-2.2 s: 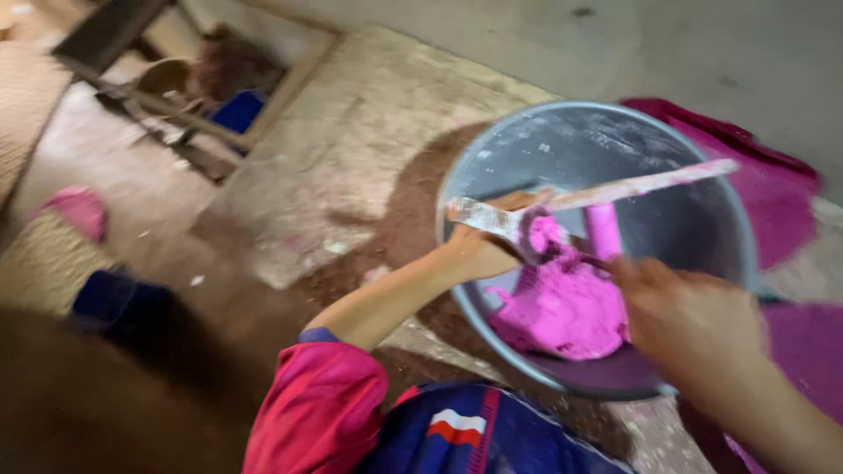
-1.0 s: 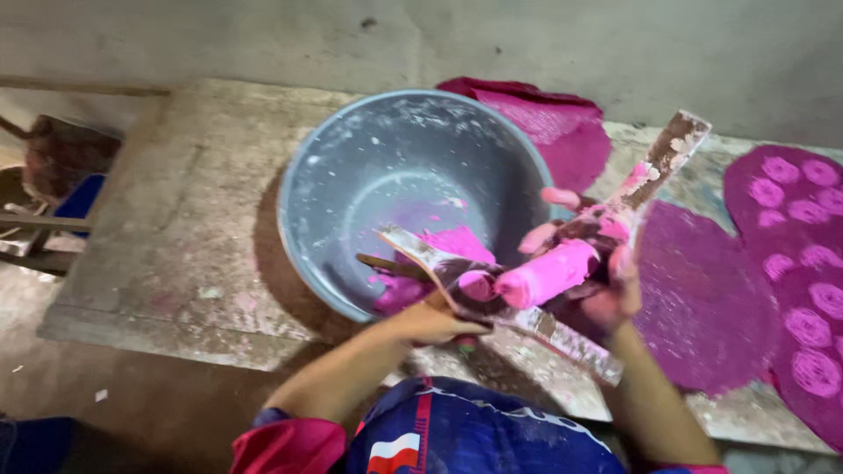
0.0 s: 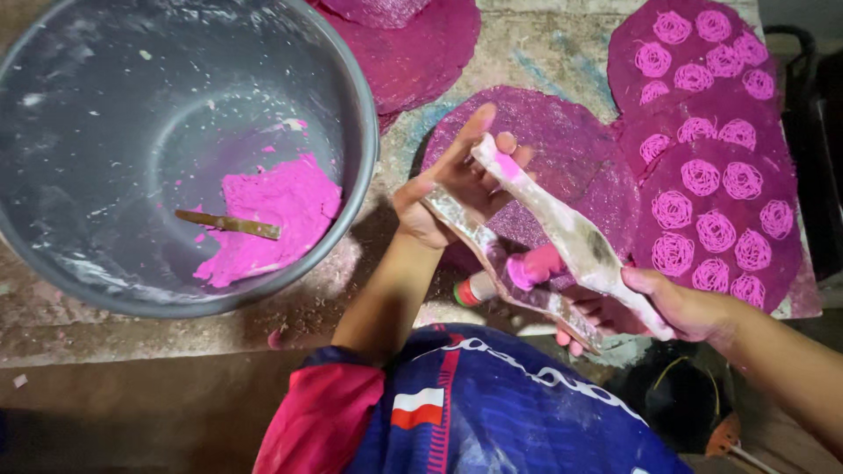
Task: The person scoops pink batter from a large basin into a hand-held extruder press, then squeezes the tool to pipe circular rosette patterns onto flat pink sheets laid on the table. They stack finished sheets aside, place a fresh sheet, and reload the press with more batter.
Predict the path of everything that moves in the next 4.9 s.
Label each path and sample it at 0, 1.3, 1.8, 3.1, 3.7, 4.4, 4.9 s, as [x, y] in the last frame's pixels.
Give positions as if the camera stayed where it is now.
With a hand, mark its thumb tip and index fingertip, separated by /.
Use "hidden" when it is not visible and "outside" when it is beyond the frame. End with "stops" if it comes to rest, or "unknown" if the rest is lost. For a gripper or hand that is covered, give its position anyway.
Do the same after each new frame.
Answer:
hand-held wooden extruder press: [547, 253] [532, 182] [537, 180] [494, 140] [507, 132] [534, 111] [517, 79]
left hand: [421, 181]/[485, 112] [429, 98]/[455, 91] [460, 192]/[466, 173] [384, 60]/[412, 67] [439, 108]/[467, 125] [408, 28]/[452, 34] [404, 7]/[435, 28]
right hand: [623, 267]/[567, 294] [588, 204]/[578, 246] [586, 204]/[566, 223] [544, 156]/[548, 196] [554, 146]/[549, 169] [580, 123]/[569, 171] [560, 94]/[565, 130]

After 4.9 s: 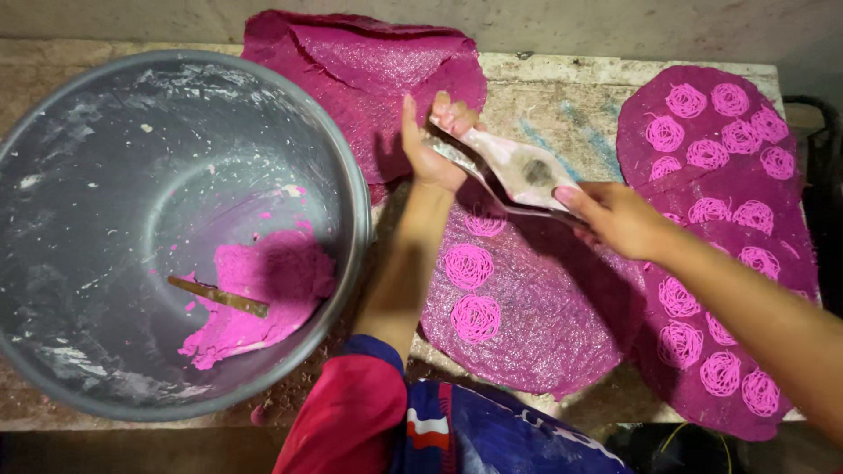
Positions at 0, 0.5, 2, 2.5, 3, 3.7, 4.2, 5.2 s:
hand-held wooden extruder press: [516, 174] [524, 162] [578, 164] [590, 158] [618, 145] outside [172, 331] [39, 286]
left hand: [403, 98]/[433, 120] [417, 89]/[454, 101] [486, 80]/[505, 108] [501, 86]/[538, 98] [546, 160]/[538, 135] outside/[338, 464] [105, 354]/[150, 334] [69, 285]/[33, 249]
right hand: [560, 193]/[566, 222] [569, 183]/[579, 212] [618, 186]/[621, 197] [631, 186]/[634, 200] [643, 182]/[641, 197] outside [271, 358]/[268, 342] [38, 342]/outside

